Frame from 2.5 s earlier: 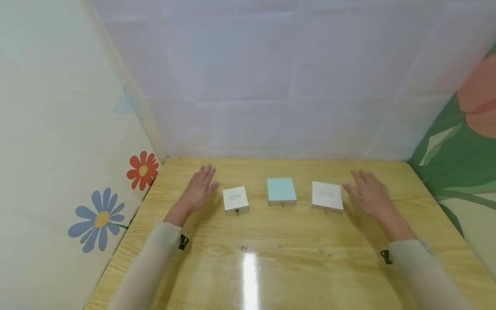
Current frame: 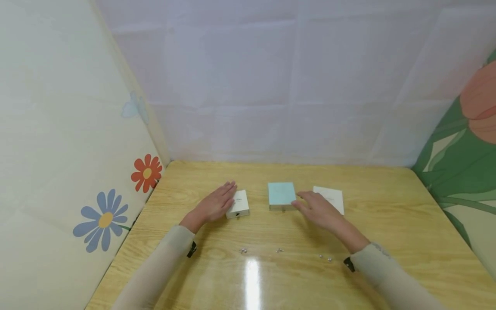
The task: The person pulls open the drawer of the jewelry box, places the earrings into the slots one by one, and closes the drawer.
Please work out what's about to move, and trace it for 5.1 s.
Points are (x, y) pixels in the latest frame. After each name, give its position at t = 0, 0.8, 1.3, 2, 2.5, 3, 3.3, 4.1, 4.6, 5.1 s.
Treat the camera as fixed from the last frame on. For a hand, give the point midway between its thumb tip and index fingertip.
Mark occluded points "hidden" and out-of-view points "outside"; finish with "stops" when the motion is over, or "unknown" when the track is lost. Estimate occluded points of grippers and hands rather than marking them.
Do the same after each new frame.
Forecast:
right hand: (300, 198) (280, 206) (272, 211) (259, 218) (250, 221) (241, 223) stops

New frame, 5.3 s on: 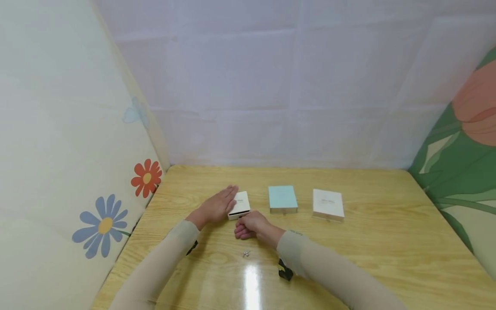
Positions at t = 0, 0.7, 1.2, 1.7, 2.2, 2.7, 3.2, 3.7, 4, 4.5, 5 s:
right hand: (240, 227) (241, 229) (241, 231) (241, 233) (241, 235) (242, 237) (242, 238) (242, 240) stops

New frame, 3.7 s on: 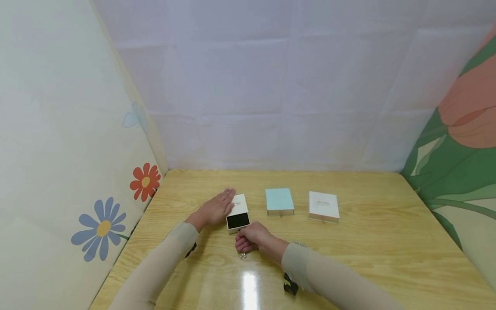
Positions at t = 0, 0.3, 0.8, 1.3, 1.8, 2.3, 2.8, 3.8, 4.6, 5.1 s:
right hand: (240, 241) (240, 242) (241, 242) (241, 243) (241, 243) (246, 241) (245, 253) (247, 261) stops

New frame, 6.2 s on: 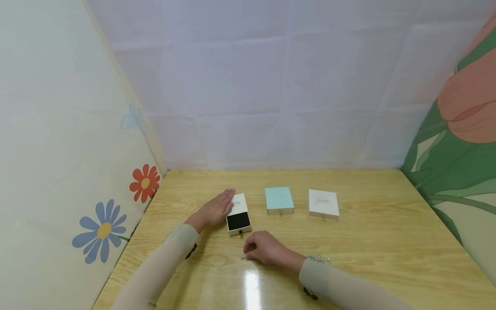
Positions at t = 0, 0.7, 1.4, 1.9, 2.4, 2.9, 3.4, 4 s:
small silver earring: (246, 255) (246, 251) (247, 247) (246, 243) (244, 236) (243, 228) (244, 223) (243, 221)
right hand: (249, 261) (250, 257) (252, 251) (249, 249) (248, 241) (246, 232) (247, 226) (245, 224)

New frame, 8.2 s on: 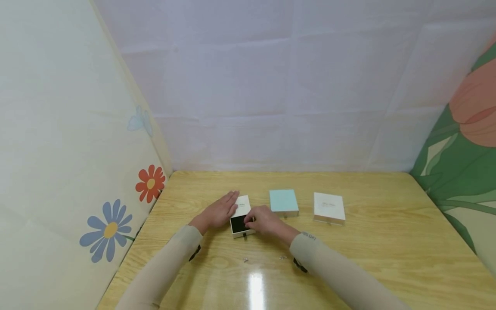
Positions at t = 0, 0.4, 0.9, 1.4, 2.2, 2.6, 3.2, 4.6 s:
right hand: (248, 227) (248, 219) (247, 222) (248, 231) (253, 258) (250, 261) (248, 265) (248, 267)

